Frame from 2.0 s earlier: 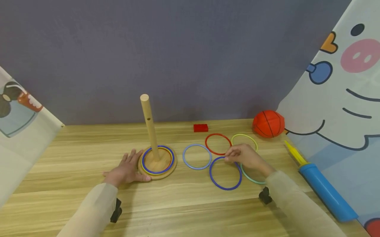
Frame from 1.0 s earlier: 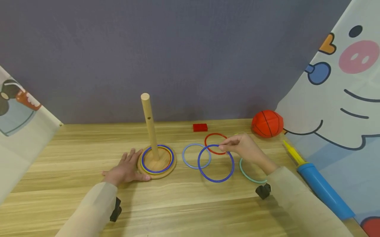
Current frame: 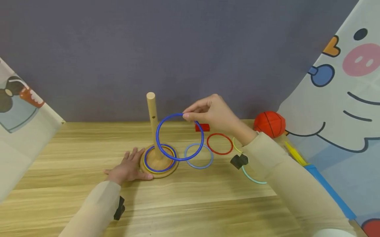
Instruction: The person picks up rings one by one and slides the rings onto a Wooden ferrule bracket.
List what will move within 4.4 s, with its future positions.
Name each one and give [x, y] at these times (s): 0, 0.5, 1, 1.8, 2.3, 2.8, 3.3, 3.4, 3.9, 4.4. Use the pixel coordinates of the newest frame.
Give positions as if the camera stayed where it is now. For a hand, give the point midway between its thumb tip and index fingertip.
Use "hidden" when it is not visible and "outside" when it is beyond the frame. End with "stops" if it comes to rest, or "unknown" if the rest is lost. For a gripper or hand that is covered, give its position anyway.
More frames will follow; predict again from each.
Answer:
dark blue plastic ring: [180, 137] [163, 111] [158, 106] [155, 144] [159, 153] [159, 158] stops
right hand: [185, 117] [169, 88] [165, 90] [161, 131] [164, 141] [162, 145] [163, 145] [162, 144] [163, 144] [174, 145]

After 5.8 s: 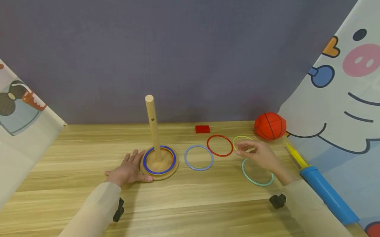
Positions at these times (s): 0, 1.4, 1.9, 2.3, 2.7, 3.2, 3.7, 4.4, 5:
mint green plastic ring: [258, 171] [257, 172] [258, 173] [260, 171] [256, 169] [247, 164] [232, 155] [201, 136] [172, 111]
right hand: [239, 150] [262, 162] [263, 162] [266, 161] [263, 158] [254, 152] [238, 140] [206, 117] [180, 90]

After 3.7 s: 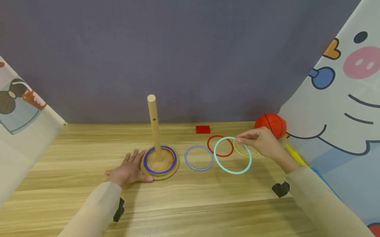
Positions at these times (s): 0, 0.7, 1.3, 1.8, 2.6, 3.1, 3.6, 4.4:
mint green plastic ring: [233, 155] [202, 136] [174, 111] [164, 101] [158, 140] [159, 155] [160, 158] [161, 160]
right hand: [239, 141] [208, 117] [182, 90] [174, 85] [167, 128] [167, 143] [166, 145] [183, 145]

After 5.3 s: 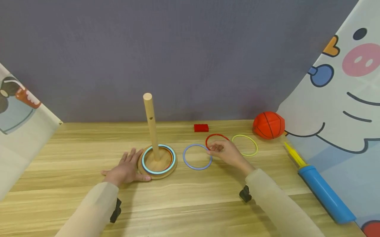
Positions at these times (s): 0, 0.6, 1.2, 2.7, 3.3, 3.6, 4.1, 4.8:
light blue plastic ring: [197, 157] [198, 157] [196, 158] [197, 164] [197, 153] [196, 142] [185, 120] [156, 105]
right hand: [210, 151] [211, 158] [211, 159] [207, 153] [208, 140] [207, 129] [199, 103] [172, 92]

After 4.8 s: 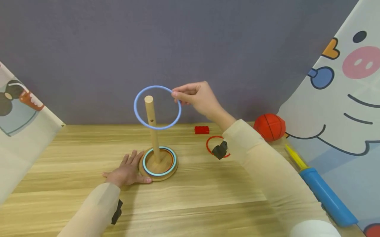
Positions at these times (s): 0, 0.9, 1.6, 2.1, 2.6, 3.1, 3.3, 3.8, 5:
light blue plastic ring: [157, 107] [157, 148] [160, 160] stops
right hand: [173, 94] [170, 137] [171, 149] [172, 149] [192, 143] [215, 138] [221, 137] [225, 136] [221, 142]

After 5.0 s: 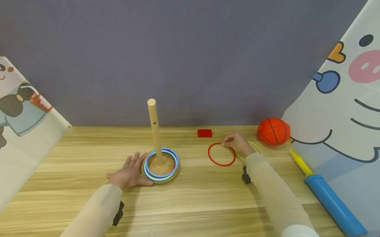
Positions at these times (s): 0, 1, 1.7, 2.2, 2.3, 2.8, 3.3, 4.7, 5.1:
red plastic ring: [221, 154] [218, 158] [214, 152] [206, 145] [203, 145] [186, 132] [164, 112] [160, 157] [162, 161]
right hand: [224, 145] [225, 147] [222, 140] [213, 130] [210, 127] [193, 111] [173, 94] [169, 144] [169, 149]

